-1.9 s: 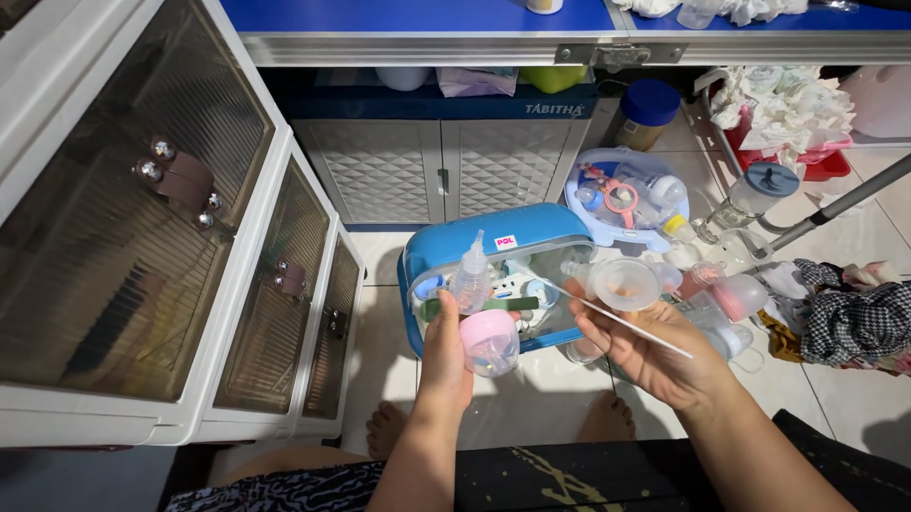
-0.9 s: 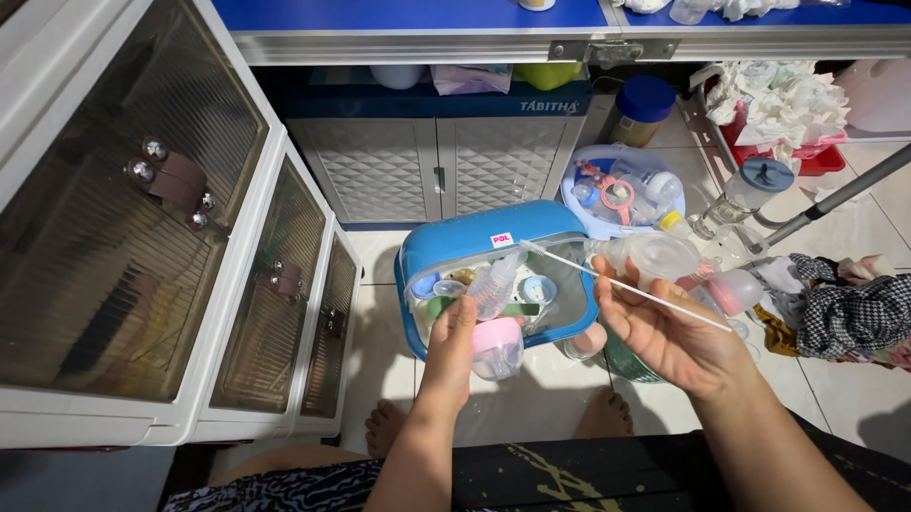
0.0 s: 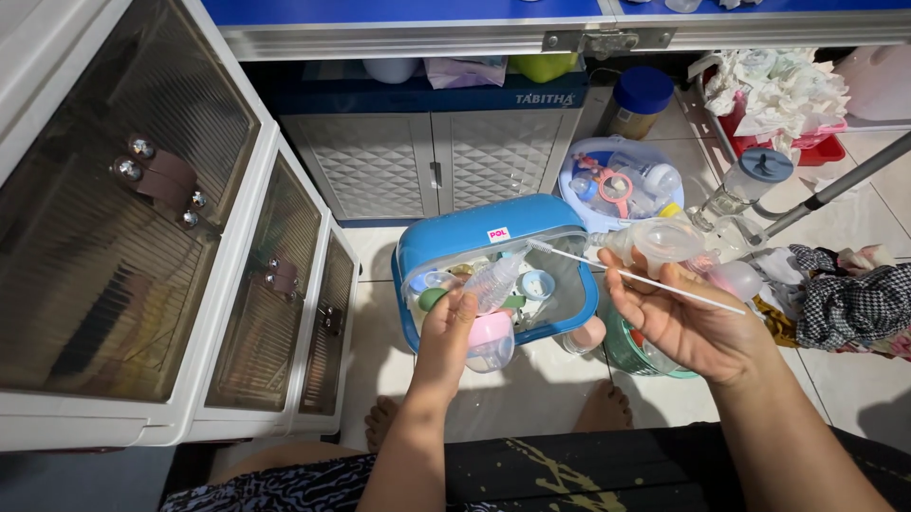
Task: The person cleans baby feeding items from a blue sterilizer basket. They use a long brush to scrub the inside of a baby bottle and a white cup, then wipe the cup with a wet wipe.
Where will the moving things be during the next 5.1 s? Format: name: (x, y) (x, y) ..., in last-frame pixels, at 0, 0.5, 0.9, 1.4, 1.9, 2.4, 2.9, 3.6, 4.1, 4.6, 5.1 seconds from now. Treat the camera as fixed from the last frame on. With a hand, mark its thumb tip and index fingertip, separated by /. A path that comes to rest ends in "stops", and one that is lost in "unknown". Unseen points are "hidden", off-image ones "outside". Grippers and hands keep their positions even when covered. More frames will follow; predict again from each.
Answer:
bunch of feeding items (pink-collared cap, clear squeeze bottle, green spoon): (487, 319) (485, 318) (484, 317) (478, 312) (498, 320) (512, 354) (521, 357) (528, 363) (523, 357) (515, 344) (521, 346)
long thin white brush: (636, 277) (641, 275) (642, 267) (625, 285) (563, 303) (548, 296) (555, 334) (581, 320) (570, 306) (557, 292) (575, 410)
translucent white silicone cup: (666, 242) (666, 239) (659, 238) (628, 257) (542, 313) (523, 320) (527, 320) (529, 346) (519, 340) (518, 336) (529, 349)
small clear bottle nipple: (615, 242) (614, 242) (611, 242) (583, 261) (554, 281) (538, 289) (541, 295) (556, 299) (557, 333) (562, 340) (586, 356)
left hand: (472, 295)/(481, 280) (471, 295)/(478, 278) (465, 290)/(482, 281) (456, 285)/(481, 280) (482, 295)/(491, 296) (507, 310)/(519, 322) (512, 312)/(520, 316) (512, 311)/(529, 325) (499, 307)/(523, 318) (493, 304)/(508, 307) (497, 315)/(516, 309)
right hand: (666, 268)/(631, 257) (671, 262)/(639, 252) (664, 267)/(651, 258) (634, 279)/(618, 258) (551, 334)/(549, 309) (527, 357)/(537, 335) (536, 342)/(553, 304) (559, 313)/(569, 296) (537, 343)/(527, 320) (537, 344)/(536, 327) (559, 355)/(560, 349)

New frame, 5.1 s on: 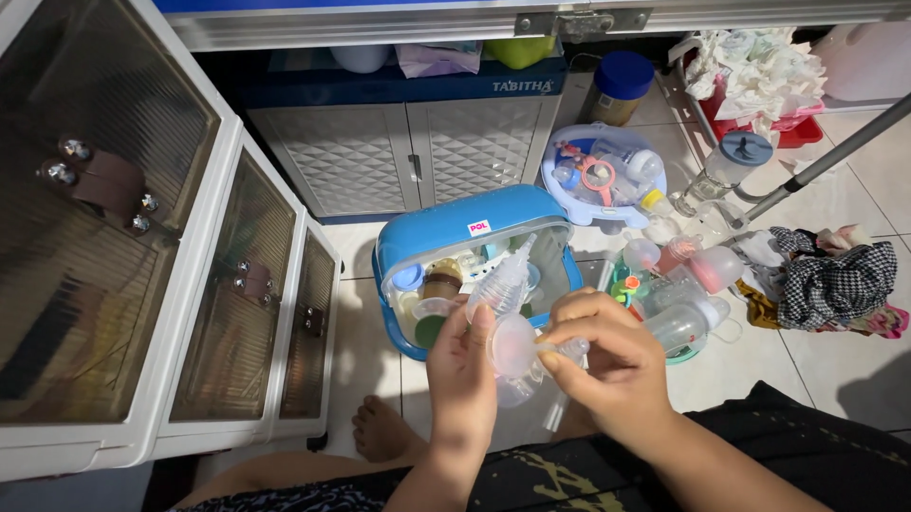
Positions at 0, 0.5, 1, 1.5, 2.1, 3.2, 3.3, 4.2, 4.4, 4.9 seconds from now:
bunch of feeding items (pink-collared cap, clear squeeze bottle, green spoon): (505, 341) (514, 350) (511, 350) (515, 350) (517, 350) (516, 343) (516, 343) (520, 354) stops
long thin white brush: (559, 405) (569, 374) (598, 352) (587, 381) (582, 372) (606, 352) (613, 350) (575, 332) (568, 339) (553, 368)
translucent white silicone cup: (512, 344) (517, 341) (507, 334) (514, 339) (514, 337) (557, 318) (567, 311) (525, 307) (519, 320) (505, 333)
small clear bottle nipple: (569, 350) (569, 322) (589, 313) (572, 325) (575, 322) hidden hidden (587, 328) (580, 332) (559, 318)
left hand: (480, 310)/(499, 304) (485, 309)/(500, 306) (478, 304)/(501, 312) (490, 304)/(505, 310) (492, 304)/(511, 318) (492, 305)/(510, 304) (492, 303)/(511, 303) (497, 306)/(513, 311) (494, 305)/(514, 316) (488, 305)/(507, 319)
right hand: (542, 350)/(543, 343) (546, 325)/(544, 330) (580, 299)/(573, 310) (527, 332)/(526, 333) (526, 337)/(541, 337) (566, 288)/(550, 294) (567, 300)/(571, 298) (539, 319)/(544, 317) (533, 323)/(536, 319) (539, 318)/(510, 305)

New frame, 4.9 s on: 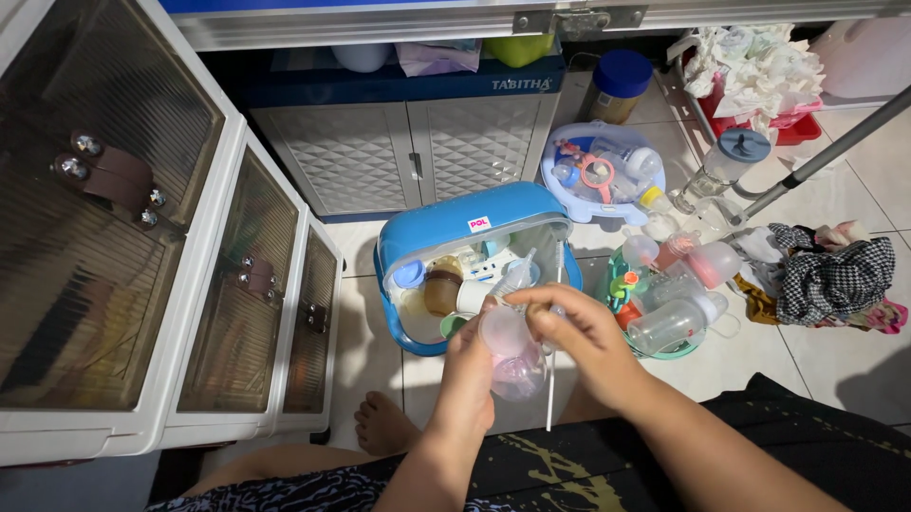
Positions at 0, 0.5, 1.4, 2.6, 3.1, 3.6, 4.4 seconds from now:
long thin white brush: (551, 363) (588, 344) (570, 350) (583, 345) (586, 345) (571, 324) (567, 354)
small clear bottle nipple: (557, 313) (585, 303) (544, 302) (557, 299) (582, 299) (568, 296) (527, 311)
right hand: (537, 313)/(508, 301) (580, 267)/(567, 301) (551, 293)/(527, 284) (558, 277)/(533, 289) (573, 277)/(553, 297) (563, 269)/(534, 283) (529, 314)/(519, 293)

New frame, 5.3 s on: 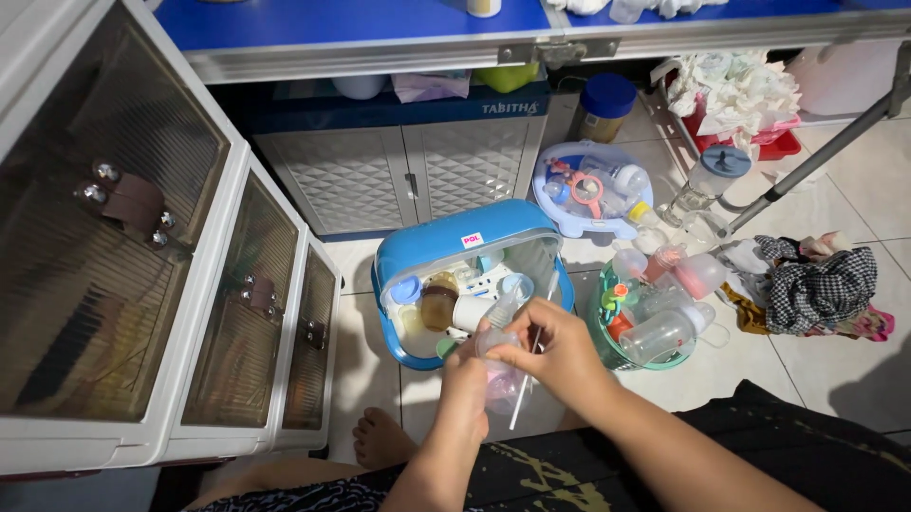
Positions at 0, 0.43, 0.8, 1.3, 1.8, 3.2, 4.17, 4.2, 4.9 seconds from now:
bunch of feeding items (pink-collared cap, clear squeeze bottle, green spoon): (500, 370) (500, 363) (499, 361) (498, 365) (496, 360) (456, 322) stops
long thin white brush: (534, 348) (528, 336) (526, 335) (526, 343) (518, 352) outside outside outside (558, 31)
translucent white silicone cup: (494, 348) (493, 339) (491, 343) (492, 344) (495, 328) (547, 9) stops
small clear bottle nipple: (497, 336) (499, 326) (505, 330) (505, 327) (514, 318) outside outside outside outside
left hand: (493, 351)/(486, 319) (478, 314)/(494, 322) (475, 315)/(493, 323) (476, 317)/(493, 330) (476, 313)/(489, 320) (432, 289)/(451, 294) stops
right hand: (488, 352)/(517, 347) (497, 351)/(501, 318) (501, 340)/(496, 324) (494, 339)/(504, 332) (498, 335)/(496, 322) (518, 25)/outside (580, 6)/outside outside outside

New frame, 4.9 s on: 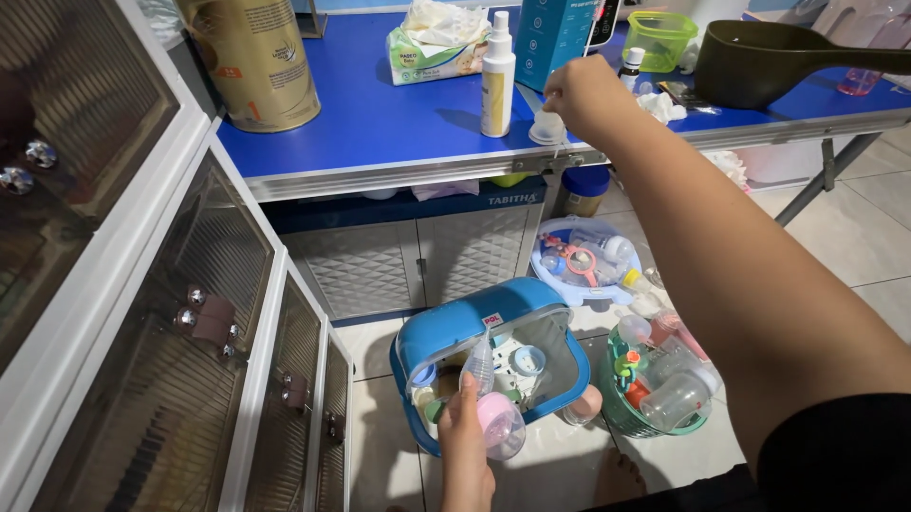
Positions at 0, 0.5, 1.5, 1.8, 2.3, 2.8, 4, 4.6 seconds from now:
bunch of feeding items (pink-collared cap, clear squeeze bottle, green spoon): (491, 407) (492, 407) (518, 429) (542, 433) (557, 448) (491, 411) (445, 383) (434, 386)
long thin white brush: (557, 139) hidden hidden hidden hidden hidden hidden (492, 390)
left hand: (463, 375)/(481, 378) (465, 376)/(477, 379) (490, 385)/(521, 384) (525, 394)/(531, 384) (541, 402)/(544, 380) (444, 380)/(479, 368) (402, 364)/(422, 360) (389, 368)/(410, 371)
right hand: (546, 104)/(552, 110) (617, 80)/(593, 46) (601, 386)/(562, 385) (556, 413)/(568, 432) (549, 421)/(547, 426) (593, 381)/(560, 367) (535, 392)/(530, 370) (518, 396)/(513, 390)

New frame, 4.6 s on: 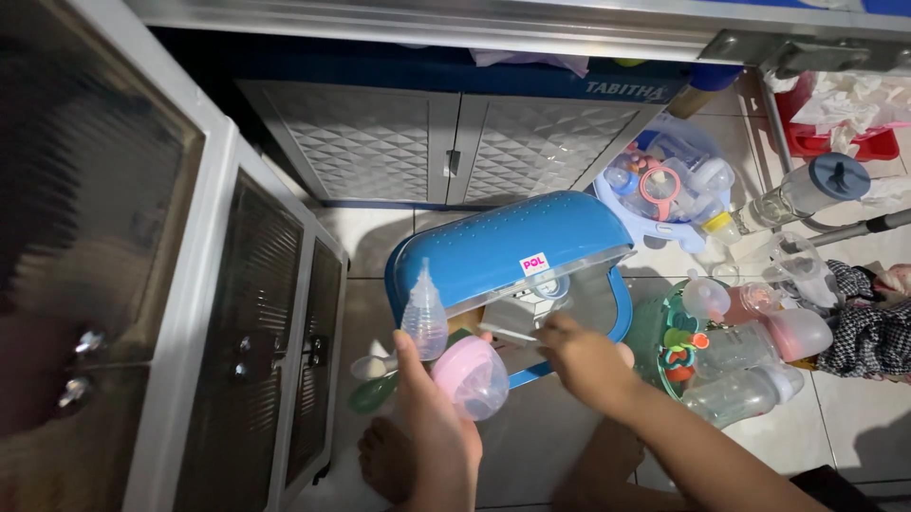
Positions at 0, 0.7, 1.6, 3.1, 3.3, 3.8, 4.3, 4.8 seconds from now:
bunch of feeding items (pink-collared cap, clear squeeze bottle, green spoon): (453, 357) (432, 362) (420, 377) (523, 425) (526, 426) (500, 411) (519, 419) (526, 413)
long thin white brush: (512, 334) hidden hidden hidden hidden (630, 393) (627, 406) (599, 381)
pink baby spoon: hidden hidden hidden (587, 404) (590, 411) (546, 375) (523, 366) (497, 354)
left hand: (396, 334)/(422, 321) (370, 342)/(428, 317) (354, 367)/(403, 335) (488, 373)/(527, 356) (485, 374)/(524, 350) (451, 373)/(515, 349) (486, 378)/(509, 341) (496, 370)/(509, 344)
right hand: (543, 351)/(537, 339) (514, 340)/(485, 320) (502, 357)/(483, 330) (573, 426)/(559, 373) (578, 419)/(560, 382) (586, 395)/(584, 376) (582, 398)/(567, 386) (579, 382)/(554, 356)

